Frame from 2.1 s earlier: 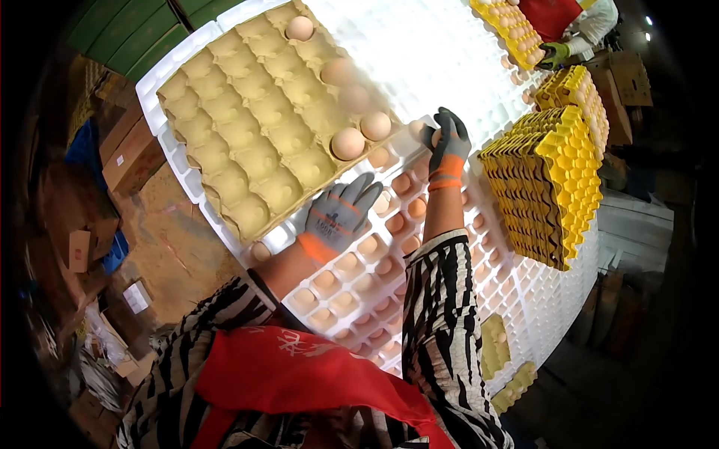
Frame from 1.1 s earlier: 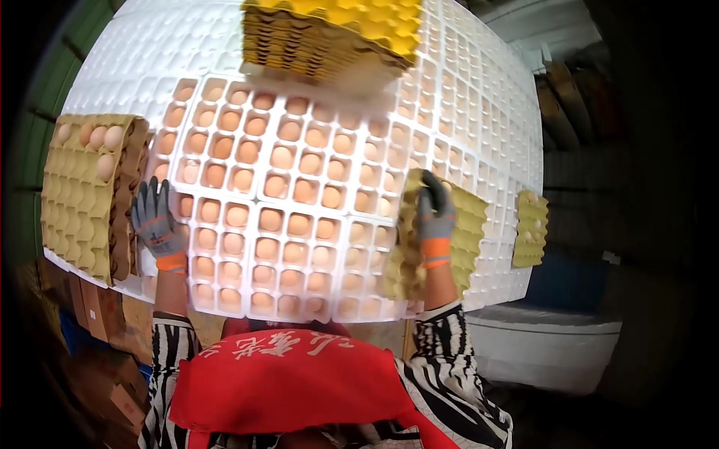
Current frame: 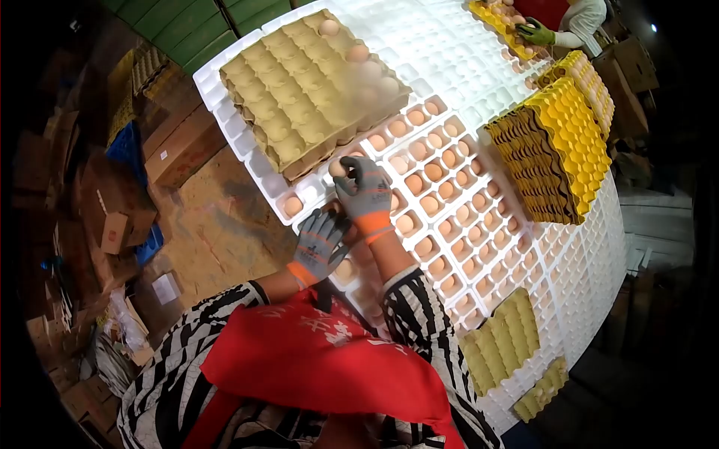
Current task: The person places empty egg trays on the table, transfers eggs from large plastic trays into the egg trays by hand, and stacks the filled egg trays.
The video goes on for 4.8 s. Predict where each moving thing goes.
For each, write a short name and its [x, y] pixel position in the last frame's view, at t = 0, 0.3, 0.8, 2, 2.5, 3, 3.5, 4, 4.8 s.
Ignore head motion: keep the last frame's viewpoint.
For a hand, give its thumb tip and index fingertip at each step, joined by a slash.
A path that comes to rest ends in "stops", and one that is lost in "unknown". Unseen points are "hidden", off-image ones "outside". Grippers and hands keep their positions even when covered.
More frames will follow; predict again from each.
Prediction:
olive pulp egg tray: [500, 340] [500, 340] [496, 344] [577, 141] stops
brown egg: [338, 168] [410, 227] hidden hidden hidden hidden hidden hidden hidden
handful of brown eggs: hidden hidden hidden hidden hidden hidden [360, 48] [342, 3] [427, 62]
left hand: [344, 248]/[344, 223] [350, 254]/[356, 225] [459, 353]/[465, 329] [267, 298]/[253, 278] [210, 62]/[211, 51] [318, 33]/[334, 26] [352, 53]/[370, 45] outside/[355, 8] [436, 68]/[443, 66]
right hand: [338, 181]/[345, 165] [414, 239]/[423, 223] [487, 382]/[496, 384] [594, 195]/[604, 197] [399, 184]/[405, 169] [354, 101]/[372, 80] [381, 81]/[395, 71] [363, 75]/[382, 68] [472, 97]/[483, 100]

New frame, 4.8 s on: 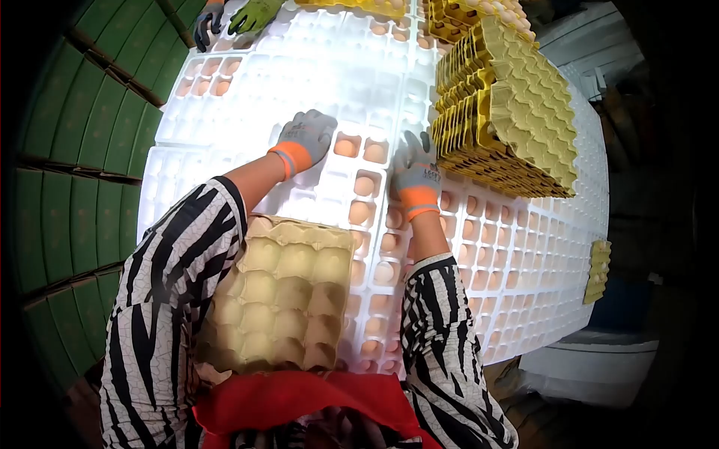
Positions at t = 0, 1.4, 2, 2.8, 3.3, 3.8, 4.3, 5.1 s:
olive pulp egg tray: [279, 294] [255, 296] [569, 141] [541, 108] stops
pulp tray of brown eggs: hidden hidden [237, 357] [262, 293] [261, 295] [439, 315] [453, 292] [464, 309]
left hand: [331, 138]/[334, 124] [170, 300]/[169, 282] [122, 333]/[125, 292] [175, 292]/[188, 279] [183, 297]/[200, 286] [390, 353]/[370, 316] [300, 345]/[278, 329] [347, 364]/[344, 351]
right hand: [400, 150]/[409, 136] [367, 208]/[370, 186] [582, 245]/[579, 223] [410, 278]/[401, 265] [335, 331]/[335, 313] [500, 341]/[491, 326] [513, 327]/[504, 312] [482, 377]/[491, 365]

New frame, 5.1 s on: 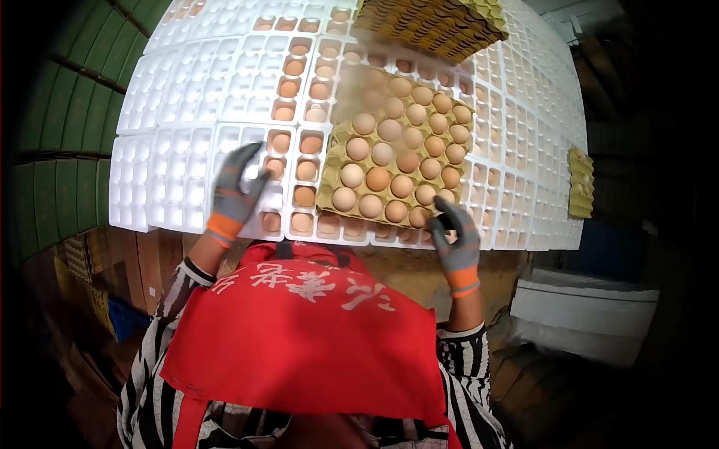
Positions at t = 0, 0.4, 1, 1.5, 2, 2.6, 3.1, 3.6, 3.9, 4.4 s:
handful of brown eggs: [354, 194] [349, 196] [361, 195] [360, 169] [185, 102] [198, 54] [208, 51] stops
handful of brown eggs: hidden [401, 211] [426, 184] [399, 178] [317, 131] [255, 40] [268, 41] [265, 47] stops
handful of brown eggs: hidden hidden hidden hidden hidden hidden hidden hidden [353, 150] [363, 116]
handful of brown eggs: hidden hidden hidden hidden hidden hidden hidden hidden [396, 153] [426, 167]
left hand: [264, 177]/[256, 148] [345, 211]/[354, 189] [358, 205]/[373, 178] [351, 174]/[351, 170] [190, 101]/[186, 95] [192, 53]/[192, 45] [173, 42]/[171, 31] [203, 45]/[205, 31] [345, 161]/[357, 141] [360, 134]/[370, 117]
right hand: [435, 220]/[442, 199] [407, 225]/[415, 198] [427, 198]/[429, 170] [376, 194]/[382, 165] [292, 130]/[306, 107] [227, 40]/[235, 30] [251, 41]/[255, 25] [359, 150]/[371, 123] [401, 169]/[411, 144] [418, 175]/[432, 147]

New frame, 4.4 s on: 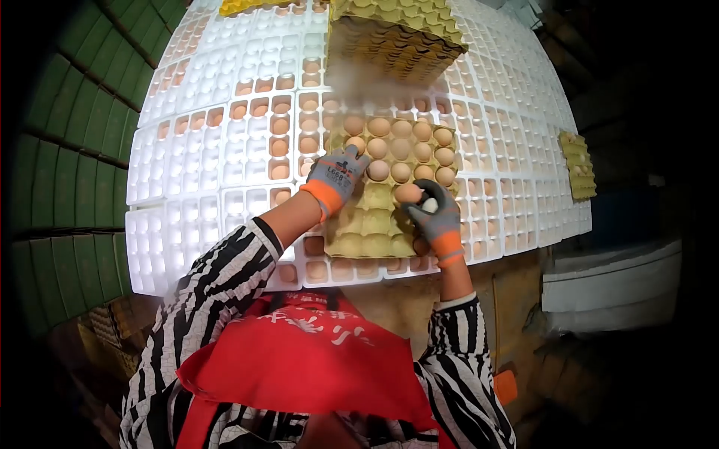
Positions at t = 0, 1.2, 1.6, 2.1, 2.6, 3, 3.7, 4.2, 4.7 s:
handful of brown eggs: [352, 161] [187, 139] [195, 142] stops
handful of brown eggs: [417, 199] [200, 131] [223, 128] [219, 123] hidden hidden hidden hidden hidden
handful of brown eggs: hidden hidden hidden hidden [425, 238] [433, 210] [428, 183] [218, 159] [162, 163]
handful of brown eggs: hidden hidden hidden hidden [449, 243] [473, 243] [449, 198] [341, 182] [226, 151]
left hand: [352, 179]/[357, 162] [189, 147]/[181, 137] [157, 139]/[155, 126] [175, 136]/[173, 124] [423, 263]/[432, 246] [433, 225]/[434, 209] [429, 195]/[427, 192] [237, 166]/[223, 150] [169, 165]/[167, 150]
right hand: [411, 207]/[419, 177] [203, 146]/[211, 128] [237, 110]/[240, 106] [269, 156]/[266, 131] [444, 256]/[446, 235] [463, 237]/[469, 220] [448, 212]/[452, 186] [334, 191]/[345, 167] [214, 154]/[219, 141]

